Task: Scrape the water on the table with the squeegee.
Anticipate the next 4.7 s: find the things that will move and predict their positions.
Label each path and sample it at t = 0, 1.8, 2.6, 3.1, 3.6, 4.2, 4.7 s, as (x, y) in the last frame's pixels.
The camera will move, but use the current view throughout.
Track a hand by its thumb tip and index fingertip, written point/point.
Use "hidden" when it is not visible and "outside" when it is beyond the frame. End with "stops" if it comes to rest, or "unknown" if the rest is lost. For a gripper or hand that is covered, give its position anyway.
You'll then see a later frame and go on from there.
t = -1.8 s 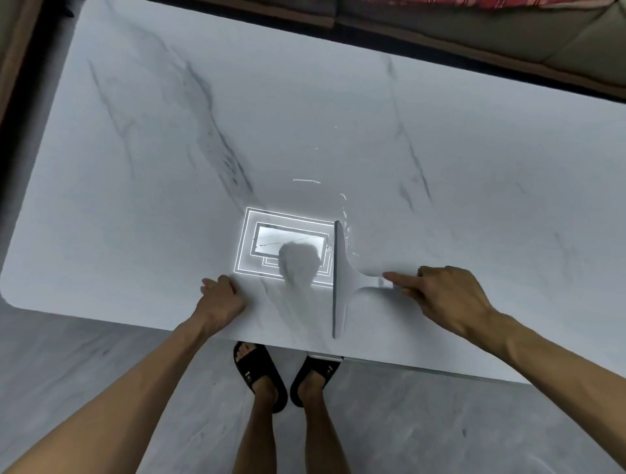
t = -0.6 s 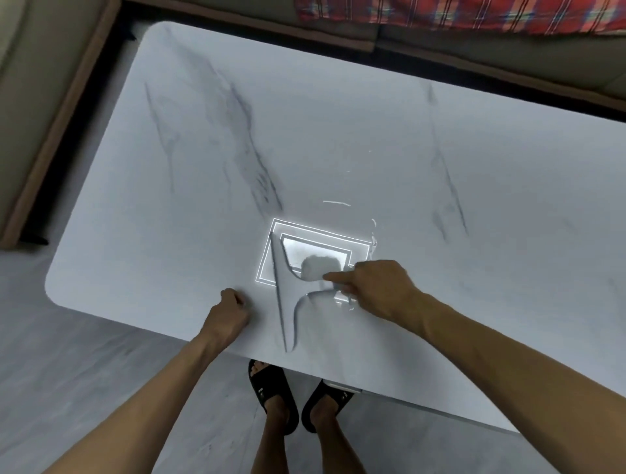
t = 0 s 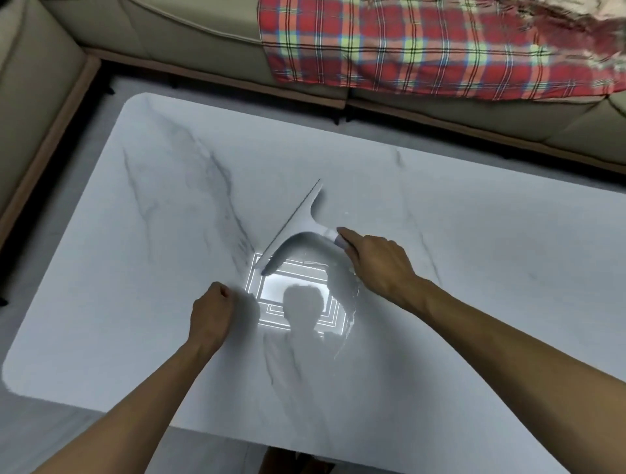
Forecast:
white squeegee: (307, 224) (398, 196) (393, 207) (334, 164) (350, 201) (327, 259) (305, 224)
right hand: (345, 237)/(340, 234) (429, 214)/(414, 194) (428, 219)/(408, 200) (362, 186)/(347, 167) (381, 218)/(362, 199) (381, 277)/(350, 257) (343, 234)/(322, 223)

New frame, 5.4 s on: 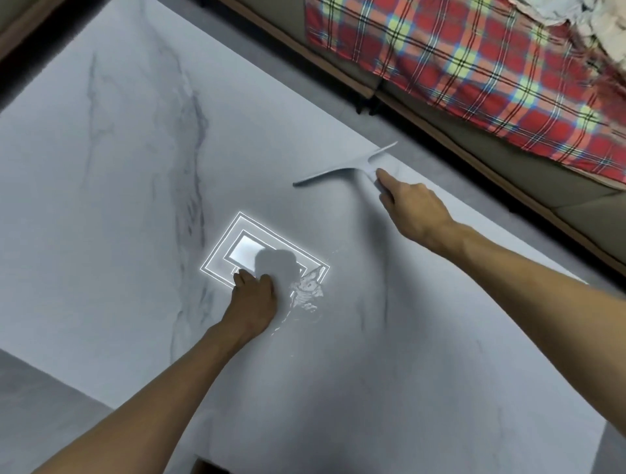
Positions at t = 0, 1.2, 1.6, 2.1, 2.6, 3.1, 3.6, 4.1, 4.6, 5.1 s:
white squeegee: (362, 165) (423, 229) (453, 184) (413, 271) (379, 203) (371, 274) (332, 306) (212, 344) (257, 315) (245, 367)
left hand: (257, 287)/(260, 290) (277, 283)/(272, 279) (278, 281)/(272, 279) (275, 284)/(271, 282) (245, 311)/(245, 316) (242, 324)/(235, 319) (206, 357)/(201, 365) (134, 377)/(142, 385) (161, 377)/(158, 390) (137, 379)/(144, 383)
right hand: (383, 194)/(379, 179) (440, 275)/(438, 246) (458, 213)/(456, 212) (434, 305)/(426, 275) (390, 242)/(388, 215) (401, 310)/(386, 277) (373, 353)/(356, 317) (250, 357)/(232, 333) (308, 340)/(293, 316) (295, 399)/(280, 365)

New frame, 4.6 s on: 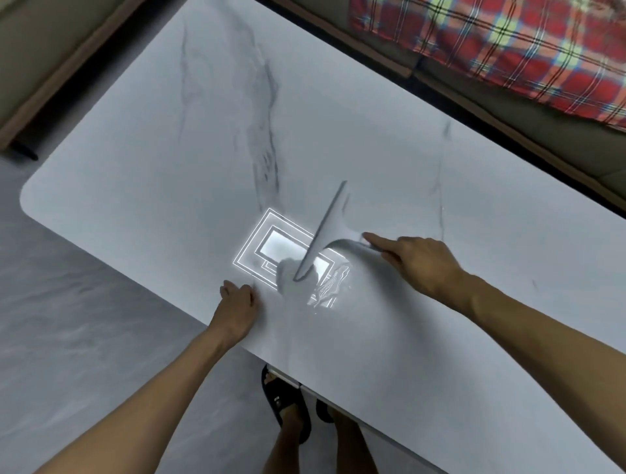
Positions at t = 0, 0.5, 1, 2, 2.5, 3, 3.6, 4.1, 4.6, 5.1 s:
white squeegee: (339, 233) (339, 264) (291, 313) (331, 350) (324, 370) (403, 373) (373, 390) (365, 323) (486, 337) (406, 314)
left hand: (250, 295)/(248, 306) (234, 291)/(238, 297) (243, 316)/(243, 329) (264, 329)/(260, 336) (278, 333)/(280, 343) (313, 359)/(311, 361) (286, 356)/(289, 365) (310, 345)/(311, 355) (356, 341)/(353, 341) (341, 314)/(340, 319)
right hand: (387, 250)/(370, 234) (386, 286)/(367, 264) (349, 325)/(319, 307) (397, 367)/(364, 347) (380, 378)/(349, 358) (467, 386)/(437, 366) (424, 376)/(385, 369) (410, 329)/(386, 316) (532, 359)/(510, 338) (460, 326)/(434, 309)

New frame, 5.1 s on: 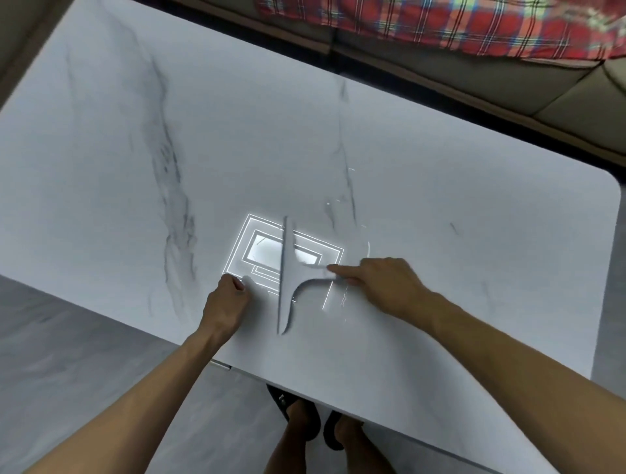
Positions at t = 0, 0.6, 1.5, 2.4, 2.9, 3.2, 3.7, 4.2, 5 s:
white squeegee: (302, 273) (384, 126) (397, 87) (318, 164) (341, 241) (346, 204) (408, 213) (424, 120) (462, 131)
left hand: (242, 286)/(242, 291) (279, 244)/(275, 254) (322, 243)/(319, 235) (261, 253)/(257, 256) (247, 299)/(244, 294) (267, 293)/(266, 290) (305, 254)/(301, 261) (335, 236)/(332, 229) unknown
right hand: (357, 275)/(328, 263) (417, 143)/(410, 150) (419, 110)/(408, 96) (360, 184)/(336, 163) (404, 256)/(369, 239) (394, 223)/(370, 205) (463, 224)/(437, 203) (454, 156)/(441, 129) (489, 167)/(478, 139)

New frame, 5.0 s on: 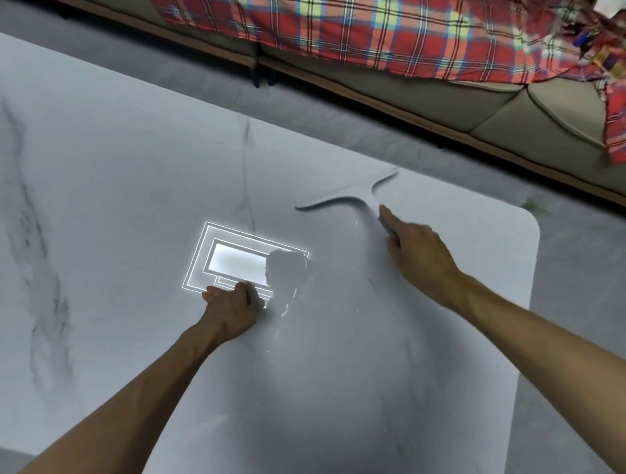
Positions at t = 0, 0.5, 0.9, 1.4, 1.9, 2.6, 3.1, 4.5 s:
white squeegee: (365, 193) (400, 181) (376, 239) (342, 323) outside (300, 468) outside (341, 410)
right hand: (394, 236)/(382, 202) (418, 215)/(412, 197) unknown

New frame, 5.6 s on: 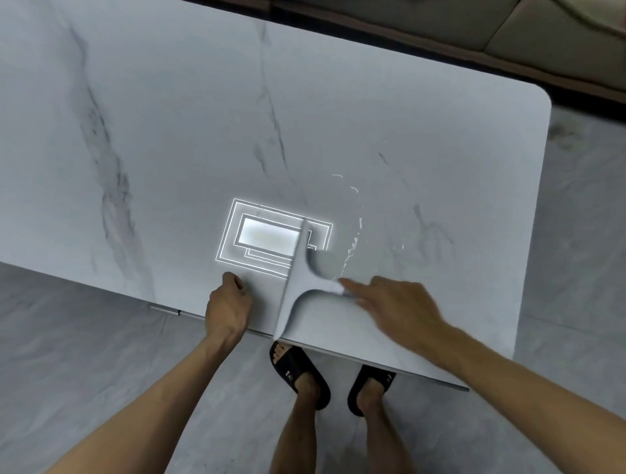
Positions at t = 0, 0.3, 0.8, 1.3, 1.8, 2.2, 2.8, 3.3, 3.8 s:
white squeegee: (312, 281) (293, 311) (333, 313) (379, 289) (233, 304) (358, 219) (277, 200) (415, 157) (408, 85)
left hand: (236, 294)/(240, 289) (239, 312)/(244, 308) (245, 314)/(249, 307) (247, 310)/(250, 305) (207, 296)/(207, 292) (266, 272)/(265, 265) (248, 237)/(249, 231) (325, 197)/(329, 196) (340, 192)/(326, 189)
right hand: (361, 293)/(342, 273) (350, 315)/(327, 302) (392, 326)/(368, 310) (432, 297)/(412, 281) (281, 287)/(253, 286) (406, 220)/(386, 209) (325, 193)/(299, 189) (467, 154)/(446, 142) (441, 111)/(433, 92)

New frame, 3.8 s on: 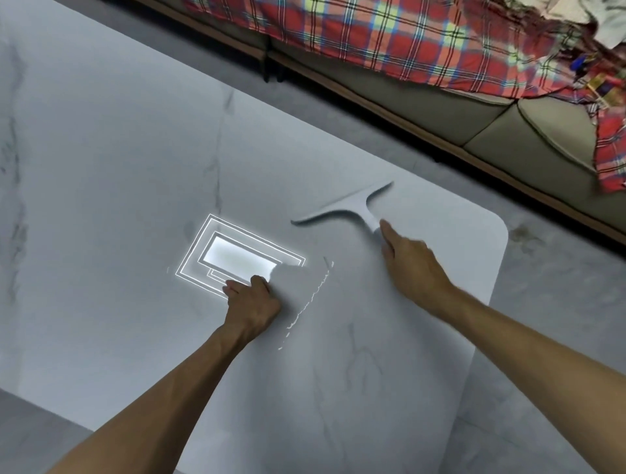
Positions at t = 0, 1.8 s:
white squeegee: (358, 204) (464, 234)
left hand: (266, 300)/(256, 287) (283, 312)/(278, 298)
right hand: (386, 242)/(383, 217) (472, 258)/(460, 246)

